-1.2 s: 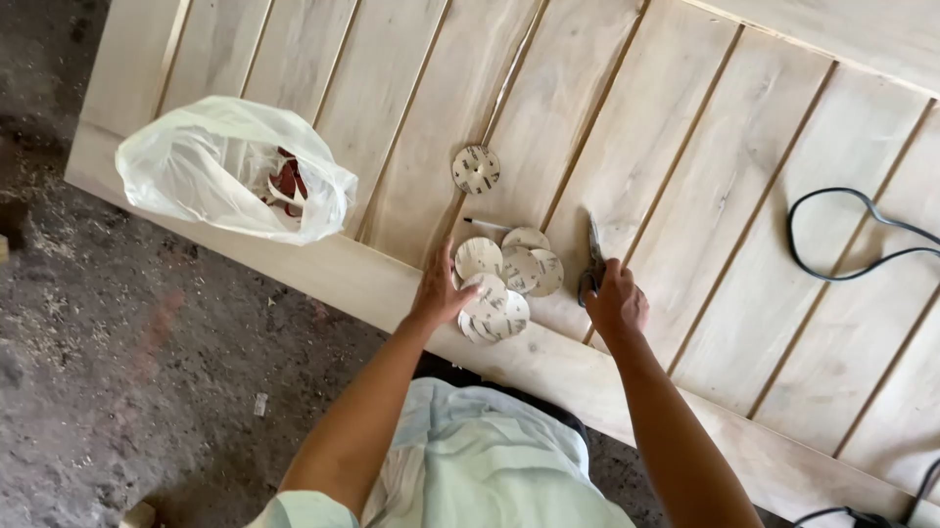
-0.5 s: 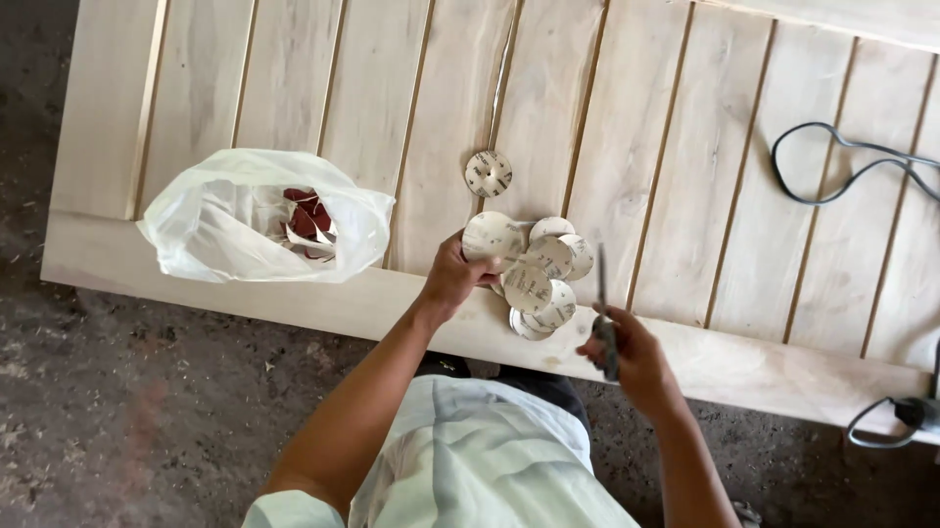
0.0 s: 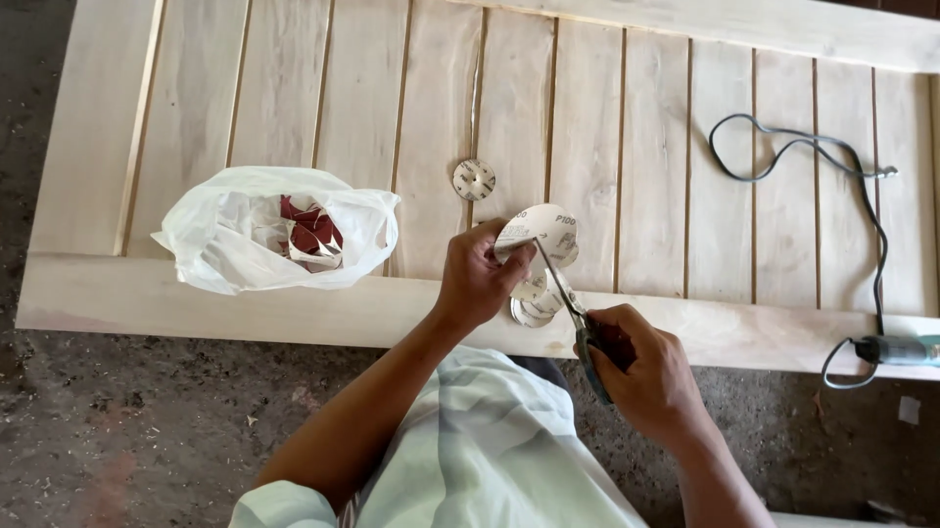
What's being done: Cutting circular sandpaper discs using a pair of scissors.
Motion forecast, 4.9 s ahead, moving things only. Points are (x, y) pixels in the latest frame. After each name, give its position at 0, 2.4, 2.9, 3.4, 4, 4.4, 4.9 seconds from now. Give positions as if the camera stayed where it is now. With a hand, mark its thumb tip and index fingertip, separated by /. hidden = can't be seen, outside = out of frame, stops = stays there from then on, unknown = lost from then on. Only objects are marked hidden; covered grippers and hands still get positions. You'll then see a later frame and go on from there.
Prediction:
scissors with dark handles: (577, 318) hidden (577, 301) (574, 326) (667, 291) (699, 291) (612, 342)
P100 sandpaper disc: (535, 235) hidden (566, 236) (555, 268) (601, 262) (583, 248) (592, 248)

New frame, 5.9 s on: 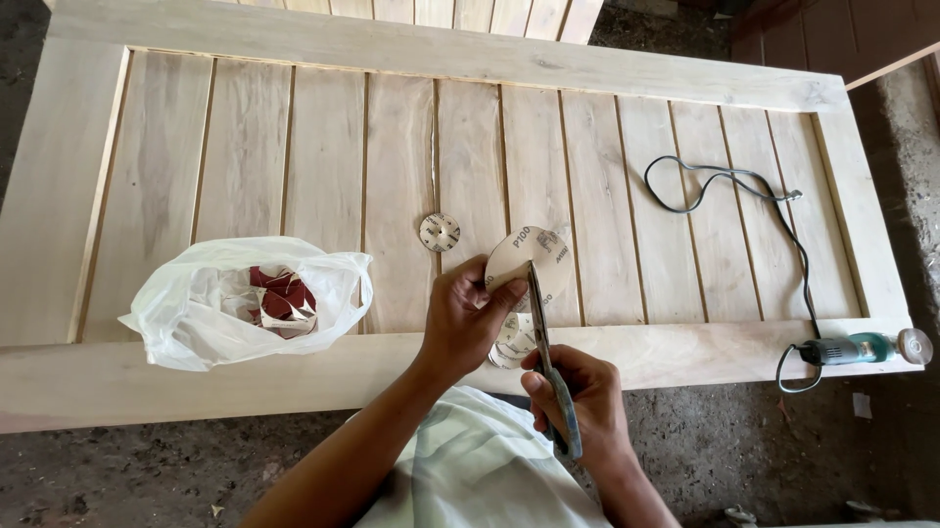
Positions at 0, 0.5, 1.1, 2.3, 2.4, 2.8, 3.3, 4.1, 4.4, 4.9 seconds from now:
scissors with dark handles: (546, 358) (544, 384) (551, 366) (537, 363) (539, 363) (549, 366) (557, 375) (561, 371) (580, 367) (555, 371)
P100 sandpaper disc: (529, 265) (505, 245) (519, 278) (518, 280) (522, 279) (524, 282) (537, 282) (530, 297) (551, 299) (547, 290)
left hand: (523, 284)/(523, 281) (486, 262)/(483, 258) (506, 269)/(511, 254) (509, 262)/(499, 253) (519, 281)/(513, 270) (507, 268)/(510, 280) (514, 276)/(522, 276) (516, 286)/(517, 277) (525, 285)/(529, 278) (523, 279)/(528, 277)
right hand: (523, 373)/(522, 369) (582, 433)/(518, 394) (561, 413)/(529, 389) (509, 378)/(516, 382) (514, 378)/(516, 377) (555, 404)/(521, 375) (522, 394)/(544, 374) (526, 421)/(555, 361) (598, 417)/(539, 373) (528, 404)/(528, 349)

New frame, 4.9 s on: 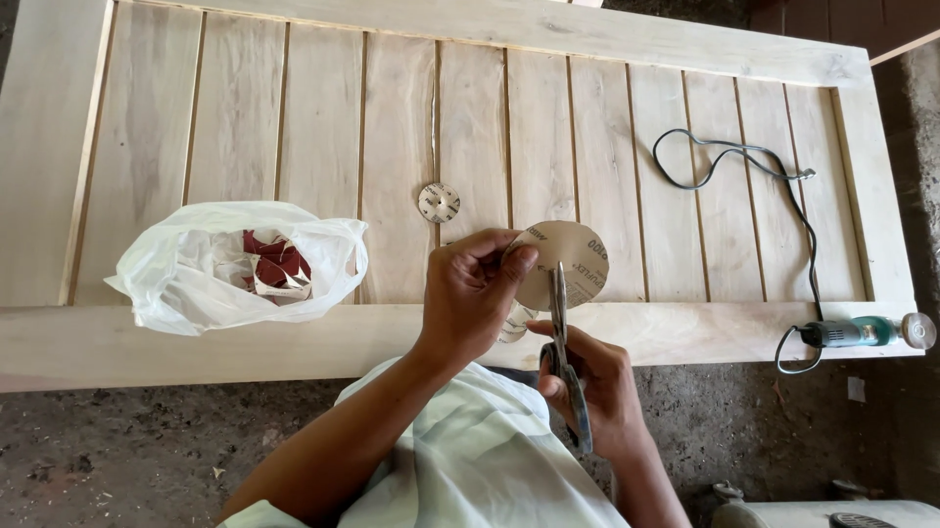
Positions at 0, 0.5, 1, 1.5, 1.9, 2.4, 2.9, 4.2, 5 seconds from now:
scissors with dark handles: (561, 349) (558, 349) (560, 347) (561, 343) (567, 343) (573, 357) (571, 339) (544, 339) (563, 345)
P100 sandpaper disc: (558, 265) (552, 265) (553, 266) (549, 260) (553, 258) (530, 258) (551, 247) (548, 258) (561, 267)
left hand: (534, 253)/(539, 251) (524, 249)/(534, 247) (525, 246)/(535, 248) (526, 245)/(532, 249) (529, 243)/(535, 249) (523, 256)/(525, 245) (533, 259)/(545, 256) (529, 243)/(530, 271) (543, 246)/(537, 273)
right hand: (532, 381)/(534, 326) (548, 383)/(521, 340) (547, 386)/(526, 332) (538, 374)/(534, 331) (533, 374)/(540, 332) (560, 393)/(553, 348) (591, 368)/(533, 354) (515, 360)/(519, 349) (554, 379)/(532, 346)

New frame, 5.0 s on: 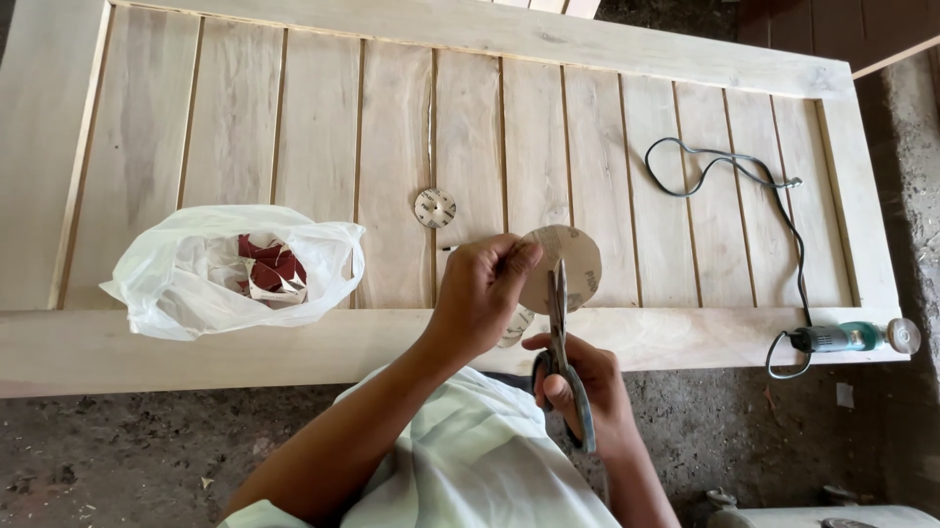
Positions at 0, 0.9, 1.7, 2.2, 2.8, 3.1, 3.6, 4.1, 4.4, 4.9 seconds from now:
scissors with dark handles: (558, 346) (565, 352) (568, 356) (568, 349) (571, 346) (573, 351) (572, 358) (568, 356) (579, 345) (573, 360)
left hand: (538, 249)/(532, 275) (544, 252)/(531, 281) (529, 251)/(513, 276) (534, 250)/(520, 274) (536, 260)/(526, 276) (530, 257)/(516, 272) (532, 259)/(515, 278) (533, 258)/(519, 280) (548, 279)/(549, 281) (536, 256)/(540, 244)
right hand: (550, 380)/(527, 347) (536, 380)/(543, 350) (538, 381)/(547, 353) (537, 372)/(548, 351) (566, 383)/(540, 349) (580, 396)/(540, 361) (539, 385)/(551, 351) (540, 389)/(545, 352) (588, 399)/(538, 350) (548, 382)/(553, 356)

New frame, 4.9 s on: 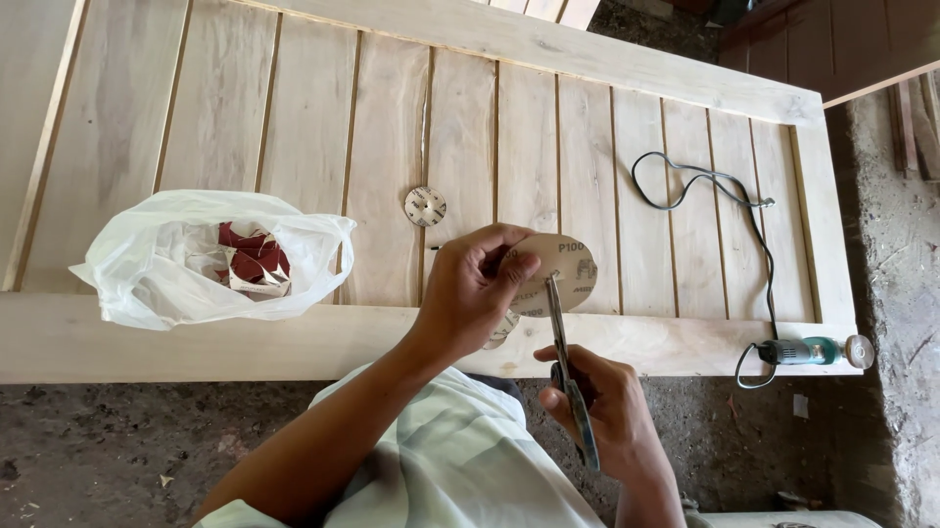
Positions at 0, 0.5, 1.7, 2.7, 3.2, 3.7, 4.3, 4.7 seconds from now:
scissors with dark handles: (564, 364) (561, 363) (644, 369) (665, 380) (628, 371) (594, 368) (586, 386) (549, 358)
P100 sandpaper disc: (549, 274) (553, 275) (544, 242) (541, 314) (546, 305) stops
pale-backed sandpaper disc: hidden hidden hidden (474, 302) (472, 295) (416, 305) (430, 318) (430, 318)
P180 sandpaper disc: hidden hidden hidden hidden hidden (469, 296) (459, 297) (459, 279)
left hand: (537, 259)/(541, 247) (537, 259)/(537, 245) (540, 237)/(520, 225) (549, 340)/(548, 265) (474, 327)/(487, 287) (452, 296)/(448, 271) (459, 316)/(468, 271) (477, 267)/(450, 255)
right hand: (540, 384)/(543, 359) (531, 380)/(540, 354) (639, 398)/(602, 369) (661, 388)/(633, 378) (619, 375)/(601, 372) (585, 367)/(573, 371) (575, 381)/(569, 384) (538, 366)/(535, 358)

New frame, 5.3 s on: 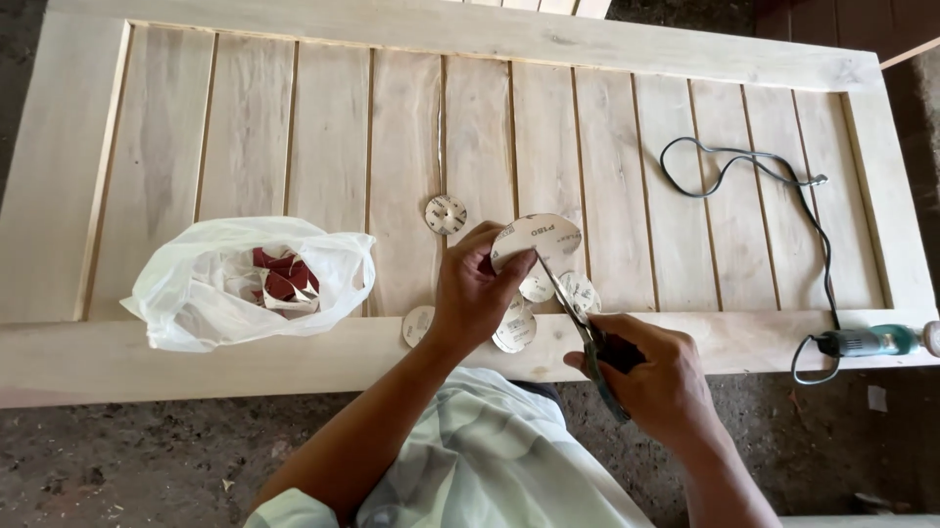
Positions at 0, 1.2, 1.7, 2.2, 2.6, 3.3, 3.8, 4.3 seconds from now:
scissors with dark handles: (582, 329) (581, 313) (542, 304) (555, 308) (562, 309) (540, 289) (568, 306) (564, 297)
P180 sandpaper disc: (536, 242) (534, 261) (478, 243) (450, 234) (460, 221) (474, 217) (549, 246) (543, 241)
left hand: (529, 256)/(531, 249) (506, 261)/(535, 242) unknown
right hand: (570, 358)/(588, 320) (573, 350)/(584, 333) (562, 339)/(565, 328) (567, 354)/(565, 335) (572, 347)/(558, 335) (554, 329)/(555, 310) (560, 348)/(560, 314) (562, 335)/(569, 298)

